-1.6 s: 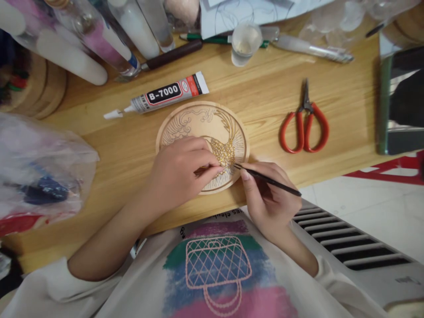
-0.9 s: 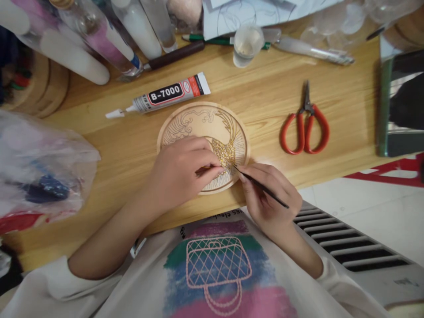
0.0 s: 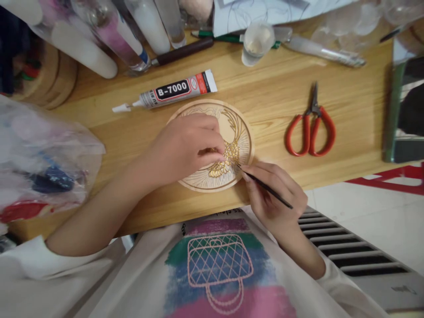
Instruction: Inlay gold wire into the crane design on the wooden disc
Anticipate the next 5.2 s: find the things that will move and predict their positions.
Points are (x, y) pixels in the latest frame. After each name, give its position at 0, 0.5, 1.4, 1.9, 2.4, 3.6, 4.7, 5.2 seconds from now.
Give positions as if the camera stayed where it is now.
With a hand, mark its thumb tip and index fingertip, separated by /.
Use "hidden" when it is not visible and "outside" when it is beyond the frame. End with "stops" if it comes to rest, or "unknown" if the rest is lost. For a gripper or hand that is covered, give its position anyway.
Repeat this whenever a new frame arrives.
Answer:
black tweezers: (266, 186) (278, 186) (271, 181) (274, 181) (271, 179) (269, 181) (275, 182) (277, 184)
left hand: (228, 152)/(220, 158) (227, 152)/(220, 161) (225, 153)/(218, 160) (229, 155)/(220, 161) (230, 155)/(219, 162) (226, 156)/(220, 161) (215, 159)/(213, 171) (219, 159)/(217, 165)
right hand: (243, 178)/(240, 171) (250, 177)/(250, 169) (245, 173)/(243, 167) (246, 173)/(246, 166) (246, 171)/(243, 166) (246, 173)/(243, 166) (249, 173)/(248, 165) (248, 174)/(249, 167)

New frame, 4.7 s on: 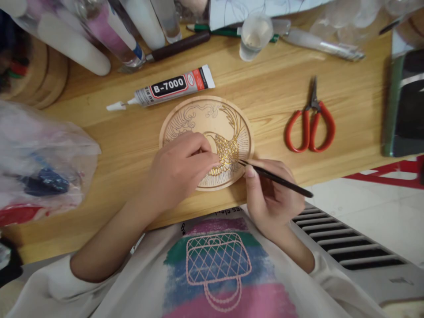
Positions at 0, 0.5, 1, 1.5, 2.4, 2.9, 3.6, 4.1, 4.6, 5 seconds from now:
left hand: (214, 157)/(213, 169) (218, 157)/(217, 163) (219, 158)/(218, 163) (219, 157)/(217, 162) (223, 173)/(223, 173) (223, 173)/(224, 173) (215, 171)/(226, 170) (216, 171)/(228, 169) (219, 172)/(227, 169) (221, 175)/(229, 170)

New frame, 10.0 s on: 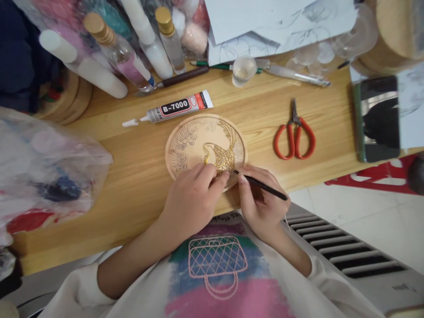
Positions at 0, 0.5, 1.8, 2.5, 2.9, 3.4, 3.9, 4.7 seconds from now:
left hand: (220, 181)/(226, 175) (220, 180)/(224, 176) (218, 161)/(213, 169) (225, 152)/(218, 155) (229, 148)/(221, 155) (227, 150)/(221, 154) (227, 153)/(221, 157) (226, 153)/(221, 157)

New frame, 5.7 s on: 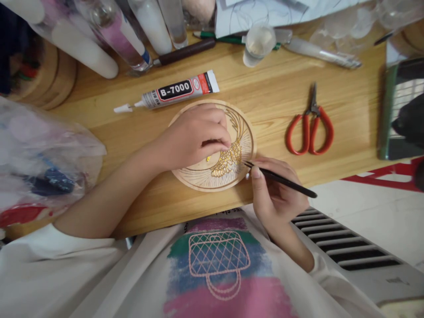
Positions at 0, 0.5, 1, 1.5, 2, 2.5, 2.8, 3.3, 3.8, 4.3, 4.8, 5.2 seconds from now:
black tweezers: (280, 179) (276, 180) (269, 179) (270, 181) (267, 181) (266, 182) (266, 182) (265, 182) (263, 182) (294, 177) (262, 138) (262, 138)
left hand: (234, 145)/(226, 151) (234, 144)/(225, 151) (233, 144)/(226, 152) (234, 144)/(226, 150) (233, 146)/(226, 152) (228, 148)/(223, 153) (229, 147)/(222, 153) (234, 151)/(229, 154) (234, 155)/(228, 156) (236, 156)/(228, 157) (233, 155)/(227, 156) (230, 152)/(228, 156)
right hand: (254, 171)/(254, 164) (251, 173)/(250, 166) (245, 173)/(241, 167) (245, 174)/(242, 168) (244, 174)/(241, 169) (244, 174)/(241, 169) (244, 174)/(241, 170) (245, 174)/(240, 170) (244, 174)/(239, 172) (266, 165)/(268, 159) (293, 125)/(285, 115) (298, 140)/(294, 133)

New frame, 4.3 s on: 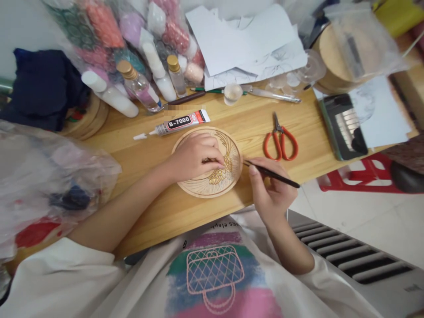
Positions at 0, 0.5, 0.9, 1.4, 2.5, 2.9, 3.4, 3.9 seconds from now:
black tweezers: (272, 174) (246, 150) stops
red-handled scissors: (279, 139) (279, 139) (279, 139) (279, 139) (278, 138) (278, 138) (326, 143) (310, 159)
left hand: (227, 164)/(222, 167) (225, 164)/(221, 166) (223, 162)/(222, 166) (222, 157)/(223, 164) stops
right hand: (250, 169)/(250, 163) (266, 139)/(260, 133) (269, 148)/(266, 144) (262, 157)/(257, 154) (275, 147)/(280, 136) (276, 147)/(281, 132) (317, 148)/(325, 139) (337, 155)/(300, 154)

